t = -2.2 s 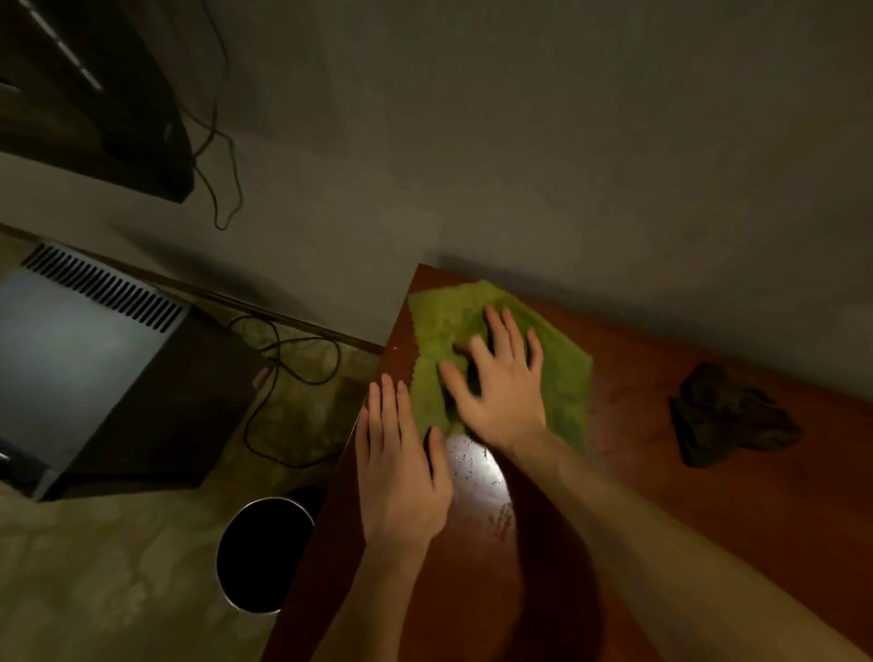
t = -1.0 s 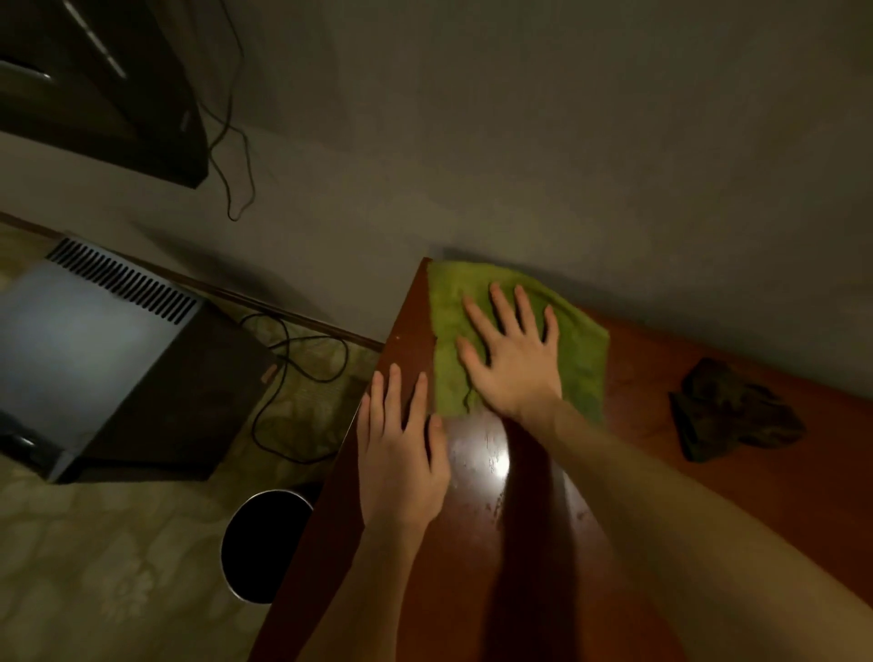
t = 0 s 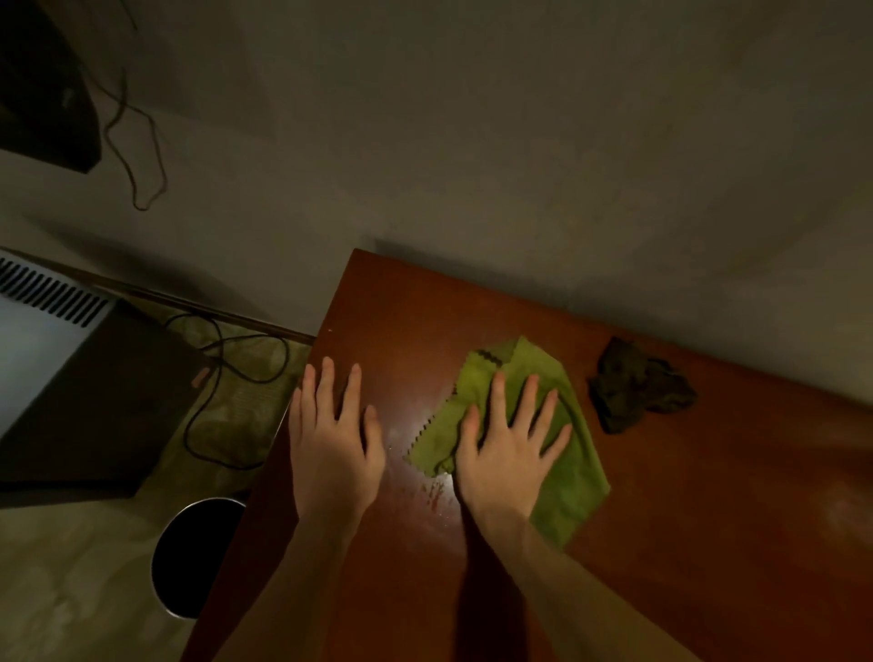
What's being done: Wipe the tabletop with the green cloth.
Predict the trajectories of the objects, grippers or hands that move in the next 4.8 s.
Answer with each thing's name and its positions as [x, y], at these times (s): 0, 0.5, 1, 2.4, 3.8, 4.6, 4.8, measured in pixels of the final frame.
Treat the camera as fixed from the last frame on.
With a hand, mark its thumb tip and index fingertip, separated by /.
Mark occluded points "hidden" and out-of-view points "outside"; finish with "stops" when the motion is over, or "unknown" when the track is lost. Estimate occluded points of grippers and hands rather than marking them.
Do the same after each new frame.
green cloth: [516, 437] [476, 504] [470, 349] [403, 557] [365, 595] outside outside
left hand: [366, 408]/[347, 369] [362, 406]/[349, 367] [365, 404]/[349, 366] [301, 489]/[310, 438] [330, 492]/[316, 446] [350, 532]/[338, 476] [350, 538]/[342, 490]
right hand: [477, 414]/[506, 380] [422, 529]/[409, 472] [423, 359]/[423, 316] [351, 611]/[320, 563] [284, 652]/[272, 591] outside outside/[409, 638]

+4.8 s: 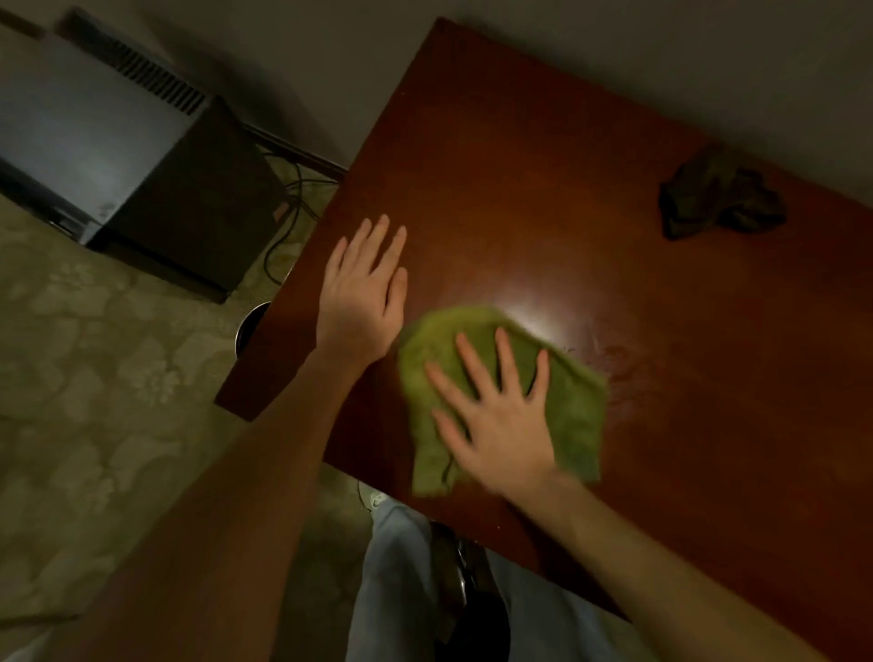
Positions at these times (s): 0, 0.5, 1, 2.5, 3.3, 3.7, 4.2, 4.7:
green cloth: [499, 401] [524, 406] [559, 227] [716, 237] [694, 224] [611, 428] [575, 361] [657, 405]
dark crumpled rag: [718, 195] [718, 195] [718, 195] [498, 111] [484, 132] stops
left hand: [398, 270]/[396, 229] [403, 274]/[396, 232] [411, 253]/[397, 233] [499, 126]/[493, 101] [592, 226]/[605, 190] [598, 241]/[599, 207] [627, 255]/[605, 226] [632, 308]/[598, 224]
right hand: [439, 409]/[436, 359] [464, 405]/[470, 354] [511, 209]/[527, 173] [663, 218]/[679, 185] [651, 197]/[668, 169] [552, 410]/[574, 364] [527, 328]/[546, 301] [607, 372]/[635, 337]

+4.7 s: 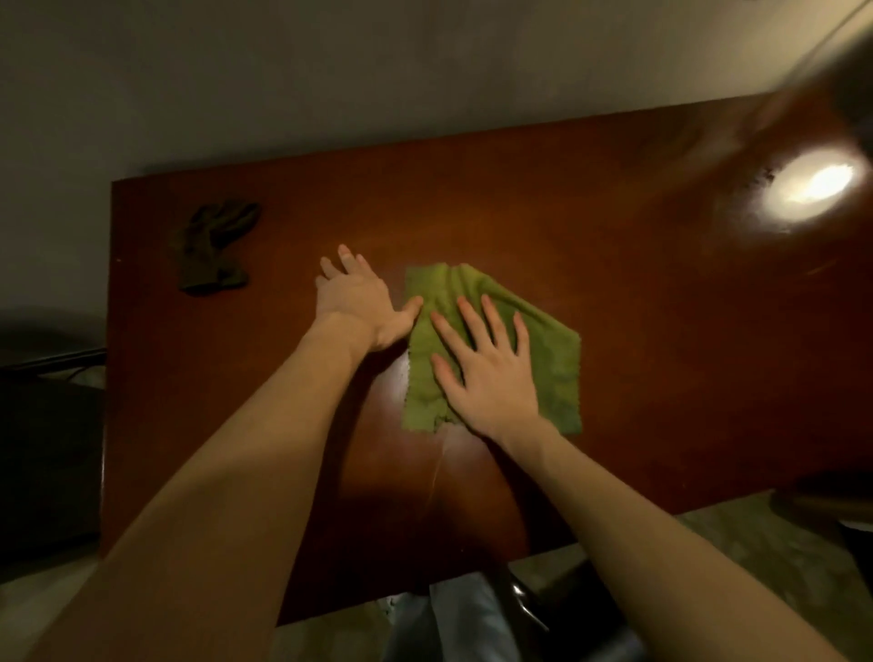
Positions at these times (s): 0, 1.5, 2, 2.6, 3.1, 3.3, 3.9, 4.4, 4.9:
green cloth: [491, 355] [433, 510] [659, 430] [634, 379] [599, 279] [629, 212] [624, 179] [671, 202] [683, 218]
left hand: [421, 298]/[355, 254] [422, 303]/[356, 259] [438, 319]/[409, 278] [508, 340]/[476, 304] [505, 338]/[477, 306] [501, 329]/[470, 307] [546, 215]/[526, 192] [552, 204]/[526, 180] [553, 204]/[528, 180]
right hand: [438, 359]/[441, 317] [373, 537]/[365, 483] [618, 423]/[641, 387] [582, 380]/[580, 334] [562, 296]/[542, 260] [589, 200]/[595, 174] [589, 198]/[567, 168] [629, 215]/[618, 178] [643, 235]/[630, 199]

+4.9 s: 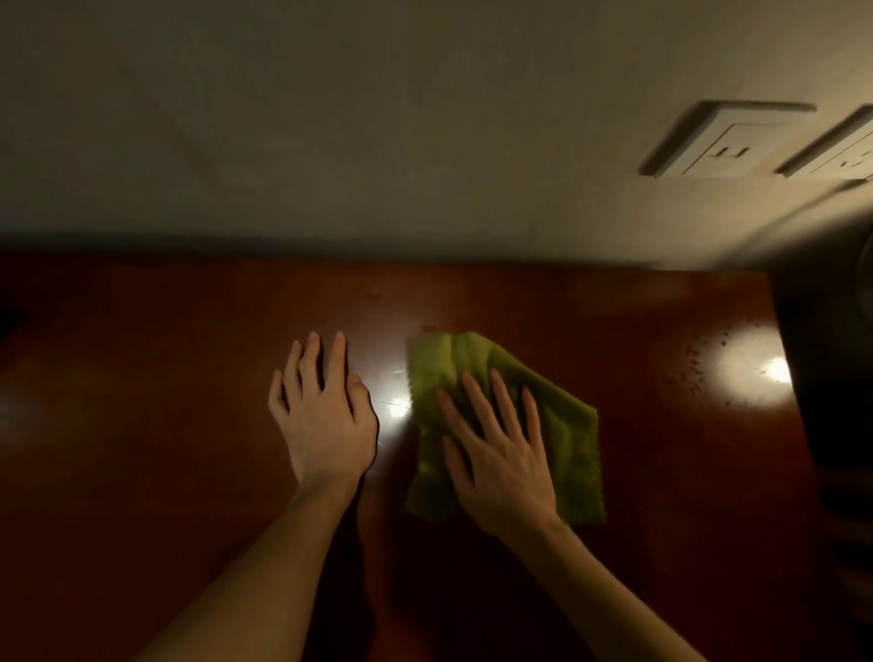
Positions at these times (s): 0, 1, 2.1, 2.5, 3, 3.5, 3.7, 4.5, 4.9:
green cloth: [502, 431] [705, 367] [694, 337] [670, 488] [734, 419] [558, 615] [655, 477] [705, 445] [738, 646]
left hand: [349, 376]/[334, 337] [533, 385]/[527, 342] [532, 384]/[523, 342] [534, 384]/[528, 344] [535, 384]/[530, 344] [547, 390]/[531, 344] stops
right hand: [448, 440]/[448, 388] [672, 331]/[701, 307] [645, 316]/[664, 282] [609, 462]/[639, 420] [688, 384]/[716, 360] [496, 576]/[537, 528] [607, 439]/[639, 407] [654, 421]/[677, 389] [688, 594]/[729, 562]

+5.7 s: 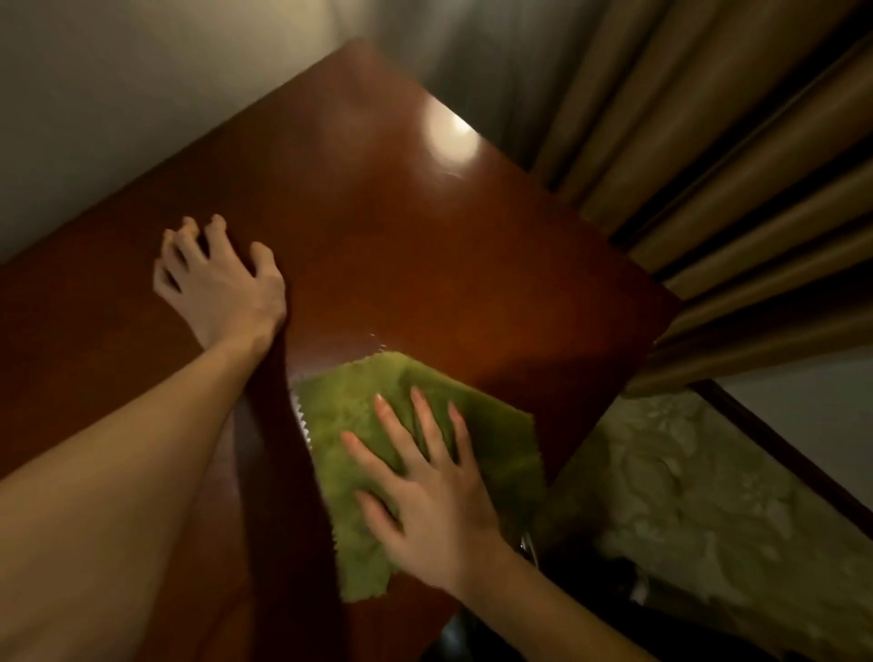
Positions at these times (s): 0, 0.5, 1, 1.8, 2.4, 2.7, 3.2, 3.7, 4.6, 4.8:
green cloth: [416, 464] [409, 292] [524, 251] [393, 276] [373, 501] [576, 315] [330, 432] [304, 233] [95, 470] [108, 401]
left hand: [251, 246]/[212, 224] [251, 246]/[214, 223] [252, 244]/[213, 224] [251, 254]/[214, 218] [265, 428]/[245, 363] [271, 427]/[242, 361] [199, 397]/[215, 361] [33, 378]/[19, 340] outside outside
right hand: [367, 494]/[354, 434] [356, 313]/[350, 265] [476, 254]/[481, 217] [336, 289]/[337, 244] [313, 527]/[306, 464] [528, 306]/[549, 271] [262, 475]/[250, 424] [238, 243]/[249, 201] [10, 534]/outside [28, 459]/[15, 419]

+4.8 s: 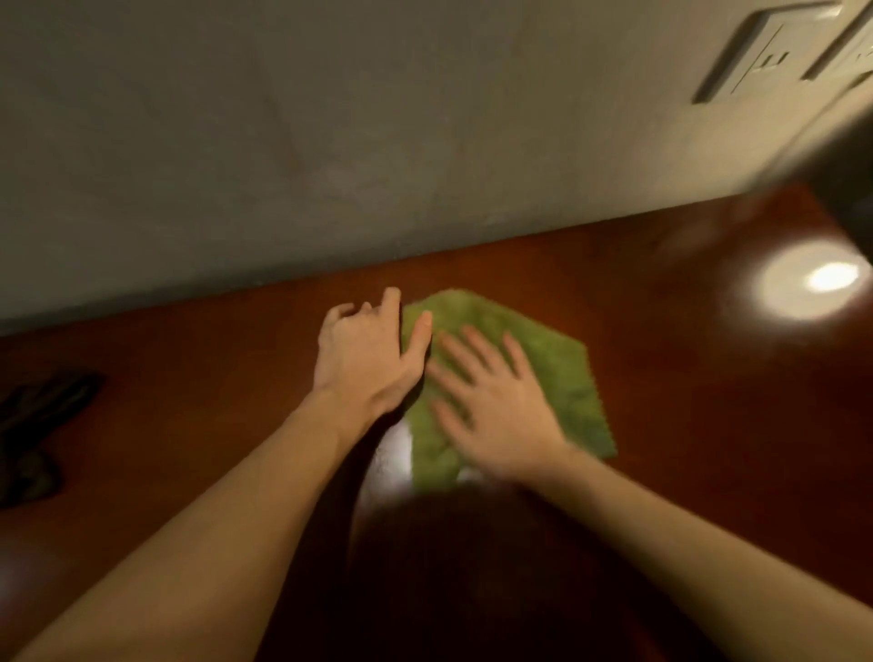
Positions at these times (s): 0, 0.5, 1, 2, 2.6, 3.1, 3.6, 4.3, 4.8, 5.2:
green cloth: [502, 389] [445, 470] [544, 377] outside outside outside outside [320, 567] outside outside
left hand: [424, 318]/[398, 314] [424, 308]/[398, 280] [419, 368]/[404, 319] [312, 571]/[347, 500] outside outside/[2, 617] outside/[18, 594] outside/[14, 604] [140, 646]/[157, 575] outside/[138, 602]
right hand: [436, 402]/[427, 362] [371, 480]/[370, 440] [491, 379]/[493, 336] outside outside outside outside [257, 584]/[263, 518] outside/[158, 616] [303, 614]/[307, 610]

